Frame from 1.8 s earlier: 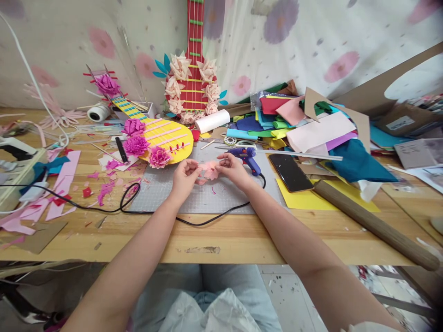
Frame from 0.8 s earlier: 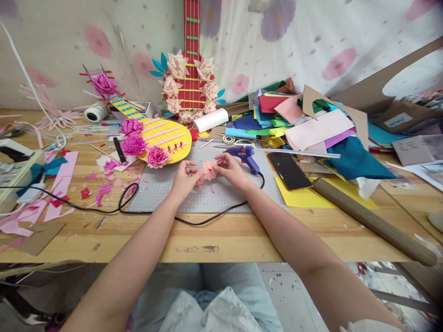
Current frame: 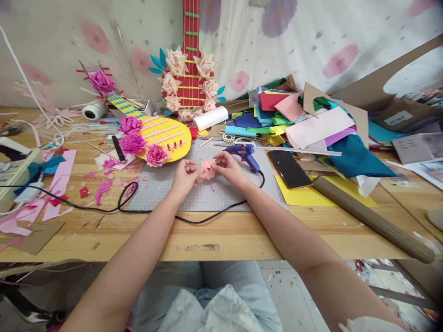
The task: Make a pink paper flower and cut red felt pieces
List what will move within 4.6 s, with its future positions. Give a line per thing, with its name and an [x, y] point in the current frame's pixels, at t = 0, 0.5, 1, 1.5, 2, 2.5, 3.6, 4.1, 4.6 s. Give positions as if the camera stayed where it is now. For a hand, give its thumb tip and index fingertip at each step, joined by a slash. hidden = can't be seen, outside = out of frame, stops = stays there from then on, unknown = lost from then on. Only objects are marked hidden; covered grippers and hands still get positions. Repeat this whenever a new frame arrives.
small pink paper petal: hidden hidden hidden hidden [201, 179] [203, 178] [203, 176] [206, 166] [196, 161]
left hand: [206, 168]/[195, 165] [202, 166]/[194, 163] [206, 170]/[205, 168] [206, 170]/[205, 167] [193, 165]/[192, 166] [204, 177]/[199, 176] [205, 174]/[201, 169] [211, 167]/[204, 164] [195, 158]/[190, 161]
right hand: [212, 167]/[216, 158] [212, 166]/[216, 158] [211, 166]/[216, 158] [212, 165]/[217, 158] [219, 162]/[221, 157] [215, 168]/[213, 162] [209, 167]/[216, 163] [208, 167]/[213, 164] [232, 168]/[237, 168]

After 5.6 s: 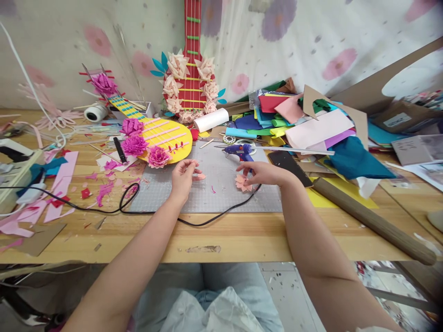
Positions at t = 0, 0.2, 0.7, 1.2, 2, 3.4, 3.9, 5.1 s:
pink paper flower: [243, 184] [241, 186] [240, 187] [213, 172] [210, 166] stops
blue hot glue gun: [240, 150] [240, 150] [240, 150] [240, 150] [241, 152] [229, 166] [228, 166] [245, 150]
left hand: [198, 161]/[196, 164] [197, 160]/[195, 163] [198, 161]/[192, 160] [210, 168]/[206, 167] [208, 165]/[202, 163] [203, 168]/[199, 170] [203, 168]/[199, 169] [204, 164]/[198, 167]
right hand: [246, 183]/[236, 172] [238, 176]/[231, 167] [236, 178]/[230, 175] [207, 168]/[202, 164] [248, 166]/[255, 162] [223, 174]/[223, 172] [223, 173]/[222, 170] [238, 155]/[242, 159]

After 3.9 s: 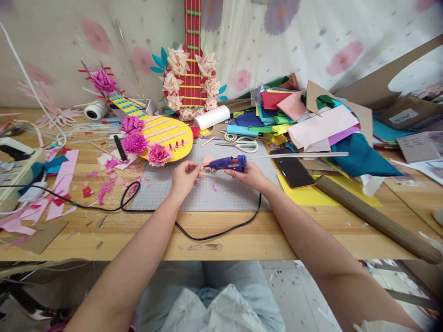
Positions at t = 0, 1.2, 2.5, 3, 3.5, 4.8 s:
pink paper flower: [210, 165] [210, 165] [212, 167] [212, 175] stops
blue hot glue gun: [230, 164] [247, 148] [246, 151] stops
left hand: [204, 166]/[200, 167] [205, 162]/[199, 165] [201, 162]/[196, 163] [206, 170]/[194, 163] [208, 172]/[194, 163] [211, 173]/[201, 166]
right hand: [225, 171]/[223, 168] [239, 153]/[244, 157] [214, 164]/[213, 154] [213, 170]/[212, 155] [212, 171]/[209, 158] [210, 171]/[207, 156]

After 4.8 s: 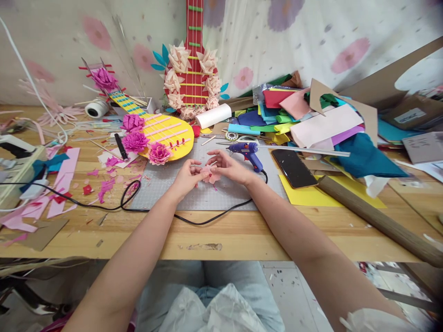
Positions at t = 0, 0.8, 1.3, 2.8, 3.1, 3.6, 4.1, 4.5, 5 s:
pink paper flower: [210, 175] [211, 169] [214, 166] hidden hidden hidden hidden [215, 169] [215, 169]
small pink paper petal: hidden hidden [202, 173] [202, 167] [203, 164] [202, 169] [202, 160] [195, 159] [195, 163]
left hand: [212, 173]/[202, 165] [205, 165]/[197, 162] [203, 173]/[200, 171] [201, 164]/[197, 166] [203, 166]/[192, 162] [204, 173]/[194, 162] [206, 161]/[201, 161] [198, 156]/[191, 160] [198, 161]/[193, 163]
right hand: [211, 170]/[208, 155] [216, 163]/[215, 150] [222, 160]/[219, 149] [205, 164]/[210, 157] [208, 163]/[213, 157] [207, 170]/[206, 162] [204, 159]/[211, 159] [217, 163]/[219, 159] [243, 156]/[249, 153]

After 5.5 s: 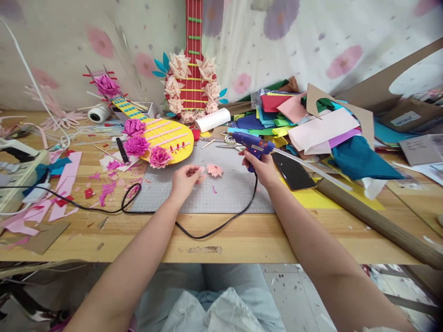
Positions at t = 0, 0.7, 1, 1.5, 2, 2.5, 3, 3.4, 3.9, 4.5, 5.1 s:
pink paper flower: [215, 171] [215, 171] [215, 171] [215, 171] [215, 171] [215, 171] [215, 170] [212, 174] [209, 175] [208, 177] [209, 179]
blue hot glue gun: [253, 146] [230, 166] [230, 166] [230, 166] [244, 155] [244, 153] [240, 149] stops
right hand: [243, 153]/[240, 155] [226, 174]/[224, 170] [225, 174]/[223, 170] [225, 174]/[224, 169] [235, 161]/[238, 165] [242, 164]/[253, 158] [219, 166]/[220, 160] [217, 169]/[214, 161] [214, 170]/[214, 162] [210, 175]/[211, 163] [213, 172]/[211, 159]

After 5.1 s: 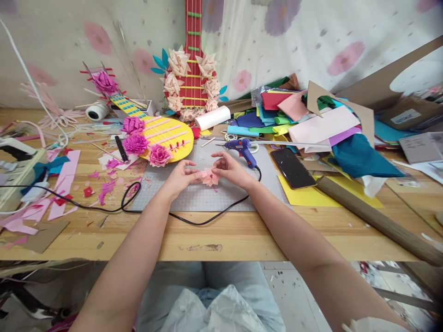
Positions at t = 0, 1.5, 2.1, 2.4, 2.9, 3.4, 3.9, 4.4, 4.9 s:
pink paper flower: [209, 177] [207, 173] [210, 168] [213, 167] hidden hidden hidden hidden hidden
small pink paper petal: hidden hidden [202, 181] [202, 181] [202, 181] [202, 180] [206, 170] [205, 170] [196, 167]
left hand: [205, 173]/[196, 165] [207, 171]/[197, 164] [203, 166]/[195, 163] [198, 170]/[198, 173] [204, 181]/[197, 176] [203, 181]/[198, 176] [209, 172]/[197, 168] [209, 171]/[197, 165] [199, 164]/[194, 165]
right hand: [213, 170]/[211, 158] [210, 170]/[210, 155] [213, 166]/[215, 151] [215, 166]/[217, 151] [204, 179]/[198, 167] [205, 178]/[201, 163] [207, 167]/[214, 155] [206, 168]/[211, 157] [207, 177]/[199, 169]

